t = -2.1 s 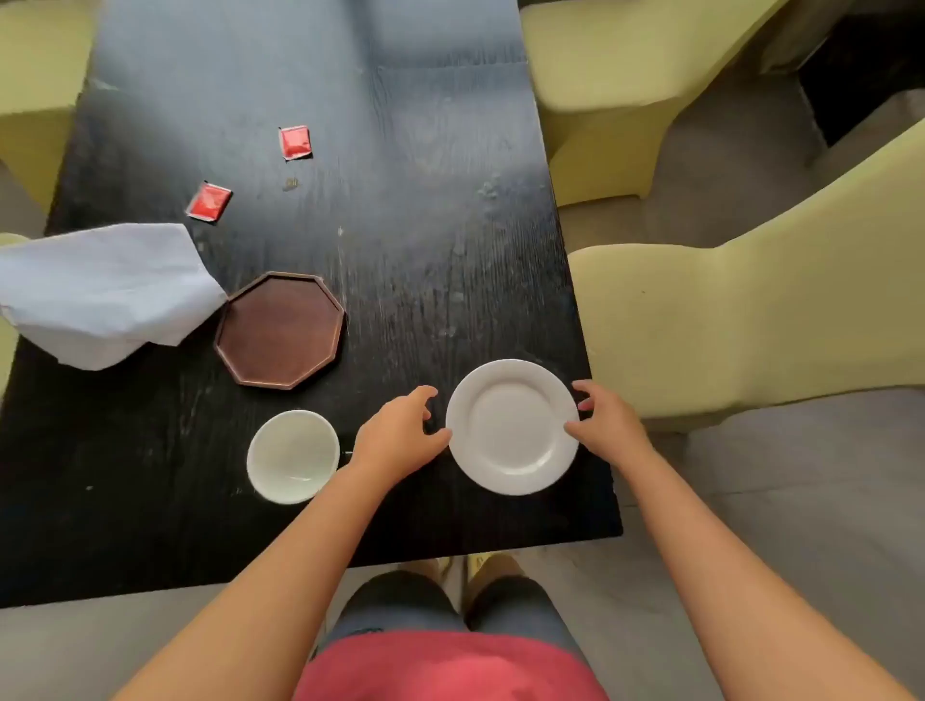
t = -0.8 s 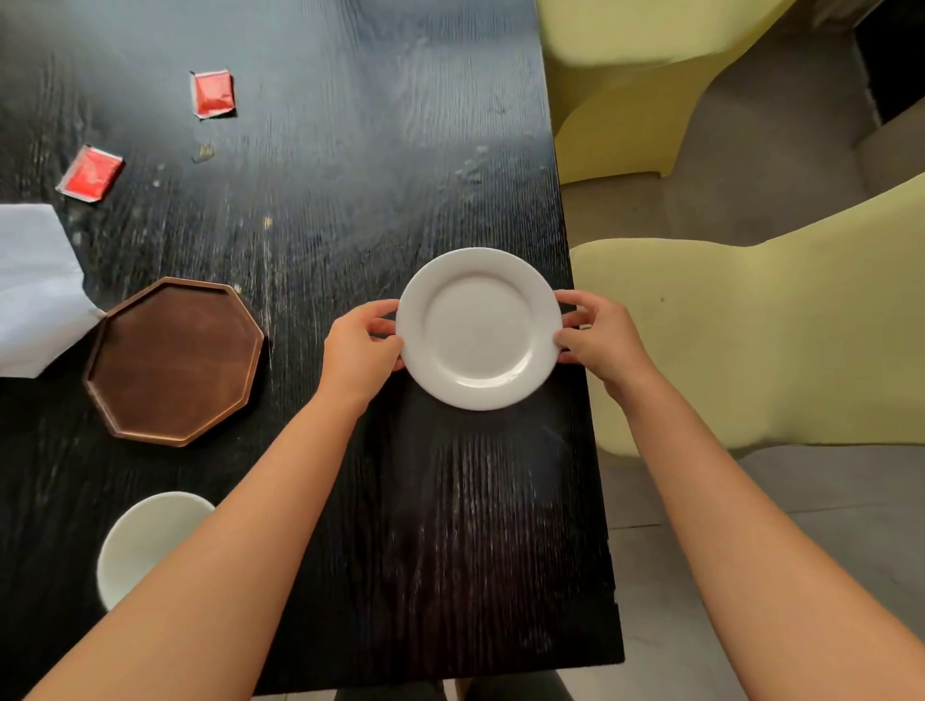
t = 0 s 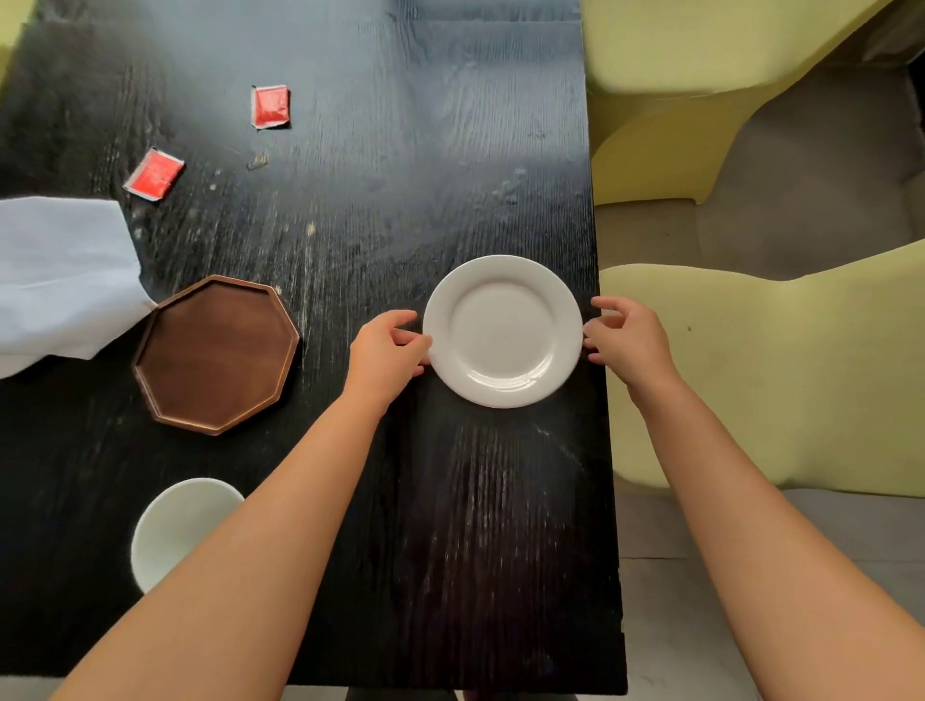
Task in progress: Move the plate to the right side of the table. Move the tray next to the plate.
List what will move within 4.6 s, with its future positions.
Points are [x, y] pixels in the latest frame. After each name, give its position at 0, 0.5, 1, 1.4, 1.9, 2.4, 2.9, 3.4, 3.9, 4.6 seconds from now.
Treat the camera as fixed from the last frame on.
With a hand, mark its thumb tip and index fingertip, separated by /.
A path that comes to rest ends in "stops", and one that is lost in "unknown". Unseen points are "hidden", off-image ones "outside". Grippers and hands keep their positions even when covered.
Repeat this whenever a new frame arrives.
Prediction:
brown octagonal tray: [215, 354] [215, 354] [215, 354] [215, 354] [223, 356] [220, 334] [311, 272] [479, 176] [509, 174] [505, 172]
left hand: [424, 337]/[414, 310] [288, 378]/[263, 342] [82, 407]/[54, 379] [113, 381]/[99, 375] [170, 399]/[132, 362] [140, 368]/[121, 308] [236, 297]/[227, 231] [407, 187]/[400, 158] [444, 193]/[435, 165] [436, 185]/[440, 162]
right hand: [590, 329]/[589, 299] [389, 342]/[406, 302] [222, 360]/[233, 293] [223, 335]/[236, 260] [262, 343]/[292, 299] [295, 327]/[307, 304] [401, 274]/[394, 241] [557, 204]/[544, 177] [574, 189]/[562, 173] [578, 183]/[571, 170]

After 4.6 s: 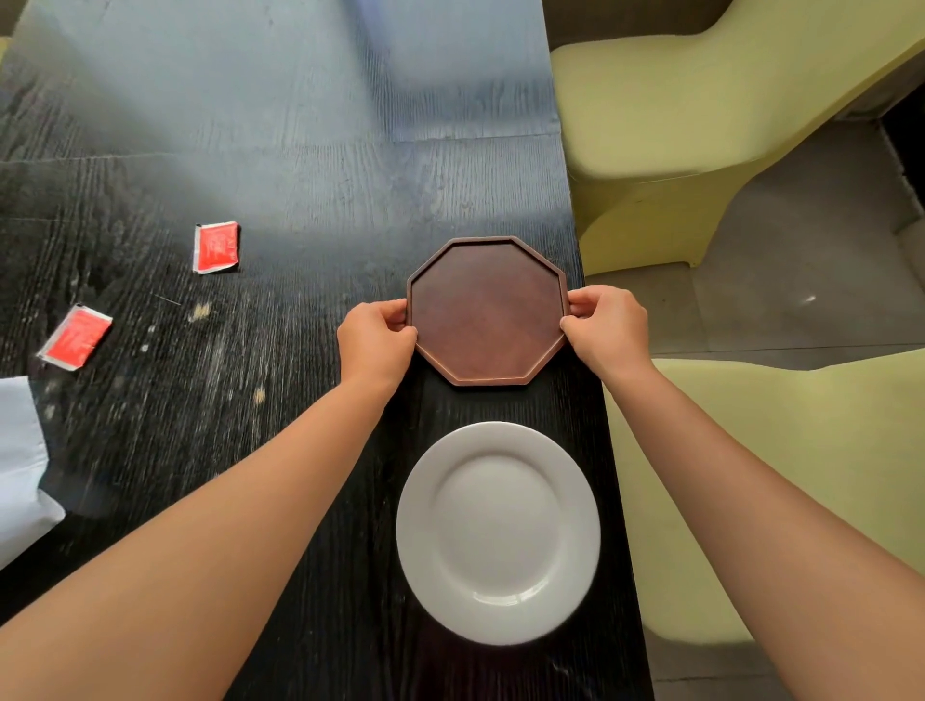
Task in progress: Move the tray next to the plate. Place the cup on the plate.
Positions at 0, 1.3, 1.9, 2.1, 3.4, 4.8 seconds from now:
black and white cup: outside outside outside outside outside [504, 530]
left hand: [406, 330]/[409, 300] outside outside outside outside/[238, 697] [453, 550]/[454, 488]
right hand: [573, 317]/[563, 298] [106, 684]/[167, 559] outside outside outside [521, 608]/[575, 535]

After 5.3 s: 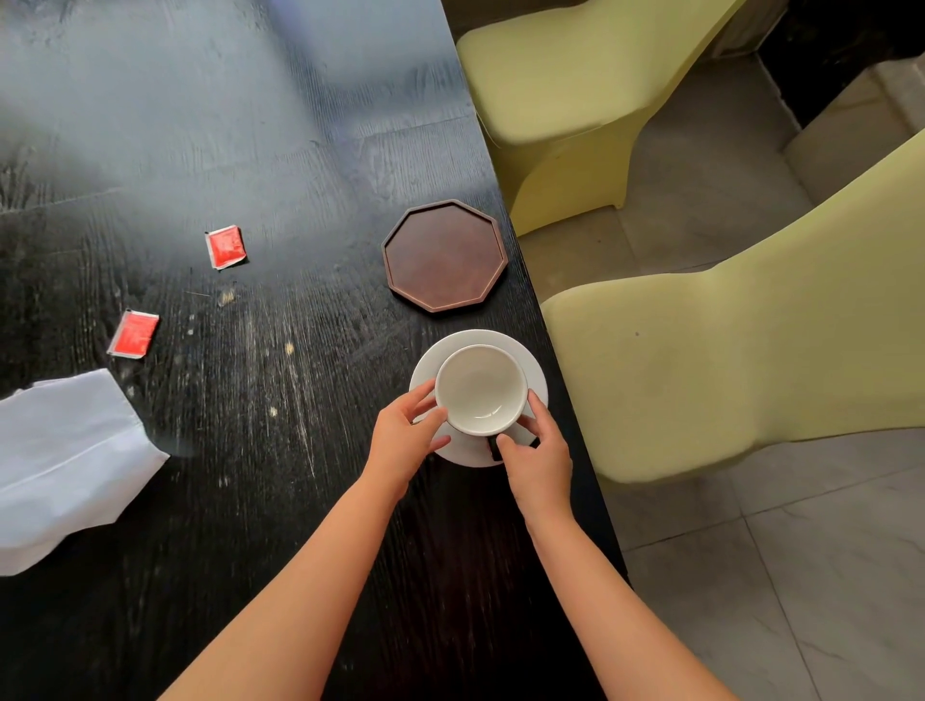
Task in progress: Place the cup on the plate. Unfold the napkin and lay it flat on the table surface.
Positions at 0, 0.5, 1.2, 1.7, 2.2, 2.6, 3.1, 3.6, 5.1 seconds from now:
white cloth napkin: [69, 465] [69, 465] [69, 465] [69, 465] [64, 457] [81, 460] outside outside outside
left hand: [448, 407]/[442, 371] [420, 405]/[421, 399] [39, 526]/[16, 494] outside outside outside outside outside outside
right hand: [501, 432]/[527, 385] [517, 422]/[523, 399] [114, 488]/[114, 429] outside [31, 548]/[11, 479] [66, 484]/[76, 493] outside outside outside

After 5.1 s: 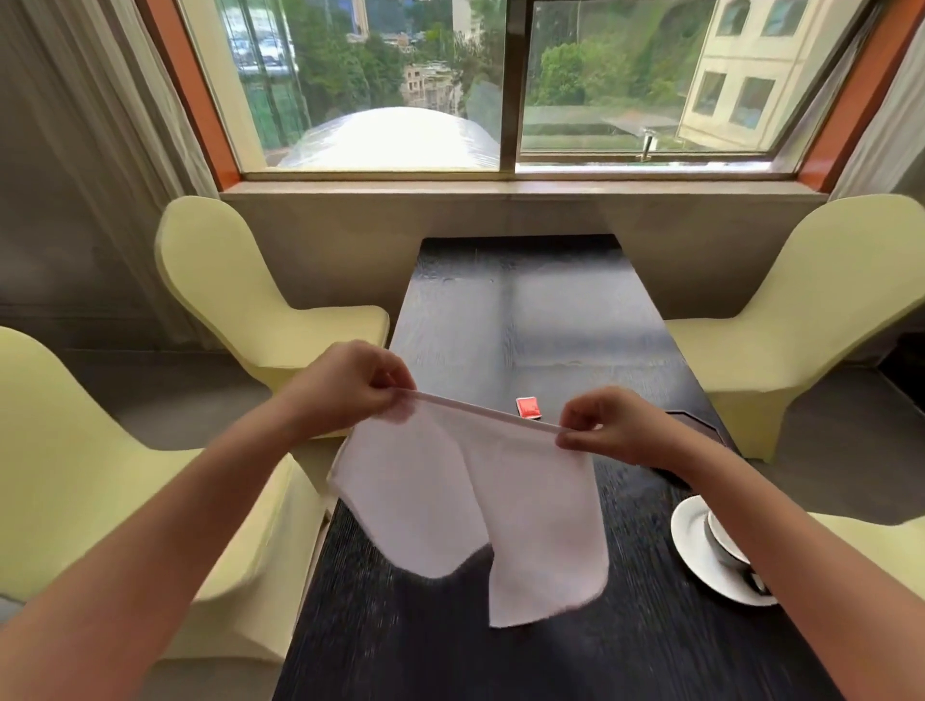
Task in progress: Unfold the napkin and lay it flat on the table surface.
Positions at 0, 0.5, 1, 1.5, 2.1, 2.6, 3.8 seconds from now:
white cloth napkin: [474, 499] [467, 460] [483, 377] [491, 554] [498, 620] [501, 630] [500, 621]
left hand: [402, 396]/[417, 399] [346, 356]/[358, 362] [351, 314]/[355, 316] [360, 628]/[379, 626] outside outside outside/[460, 647]
right hand: [559, 440]/[573, 445] [596, 340]/[596, 346] [650, 311]/[653, 321] [658, 665]/[651, 660] outside outside outside/[524, 666]

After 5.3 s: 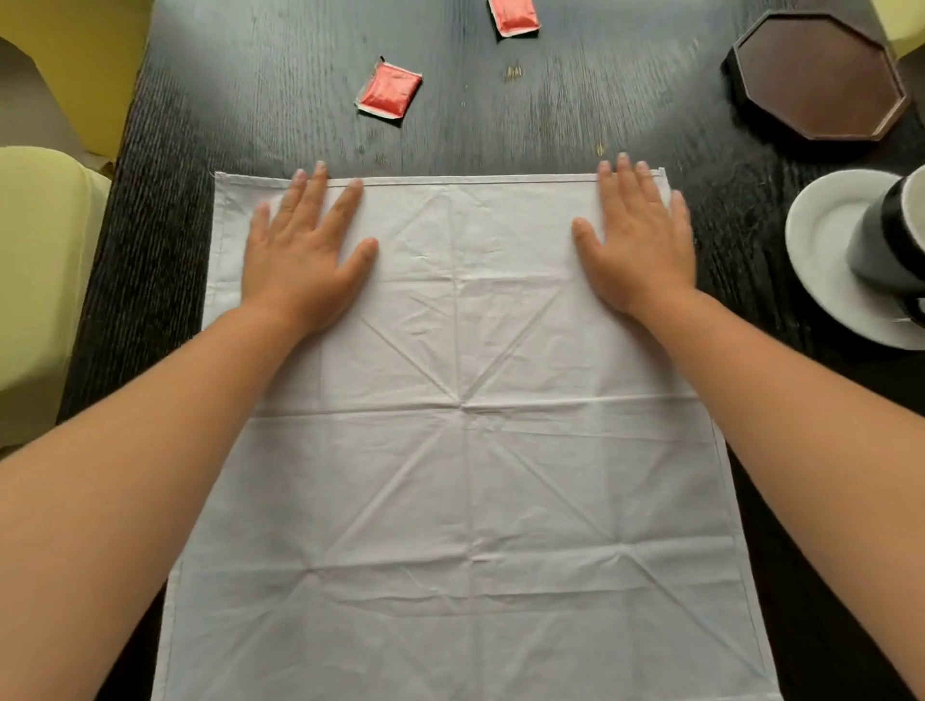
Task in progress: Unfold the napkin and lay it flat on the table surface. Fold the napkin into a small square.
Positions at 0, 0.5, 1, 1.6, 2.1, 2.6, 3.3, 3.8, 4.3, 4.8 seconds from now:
white cloth napkin: [462, 409] [462, 409] [462, 409] [462, 427] [463, 454] [459, 477] [461, 362] [465, 342] stops
left hand: [368, 241]/[352, 179] [301, 309]/[259, 247] outside/[294, 633] outside/[271, 686] outside [125, 636]/[126, 626] [210, 231]/[215, 230] [226, 214]/[226, 220] [433, 267]/[428, 194] [283, 302]/[248, 236]
right hand: [580, 219]/[609, 160] [617, 290]/[639, 233] [681, 664]/[668, 605] [724, 674]/[710, 670] [772, 690]/[756, 693] [779, 568]/[771, 557] [671, 241]/[668, 239] [665, 226]/[662, 224] [476, 267]/[481, 195] [623, 280]/[652, 221]

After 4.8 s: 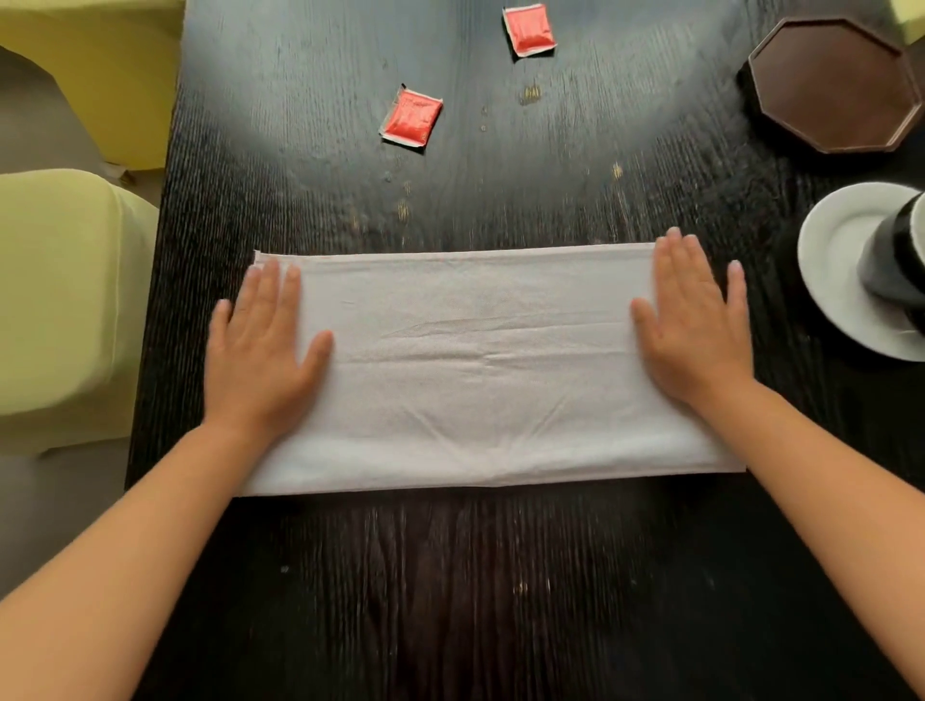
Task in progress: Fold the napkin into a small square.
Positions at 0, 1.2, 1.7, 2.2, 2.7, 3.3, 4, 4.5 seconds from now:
white cloth napkin: [487, 361] [487, 361] [487, 361] [484, 366] [450, 373] [389, 367] [368, 371] [365, 373]
left hand: [324, 331]/[287, 267] [329, 440]/[291, 373] [471, 414]/[428, 330] [569, 406]/[549, 336] [646, 282]/[601, 314] [290, 327]/[297, 329] [247, 325]/[242, 339] [347, 310]/[338, 249]
right hand: [640, 300]/[668, 240] [659, 414]/[675, 350] [703, 420]/[766, 371] [724, 432]/[724, 442] [594, 422]/[601, 429] [284, 454]/[277, 454] [228, 482]/[229, 468] [364, 305]/[370, 240]

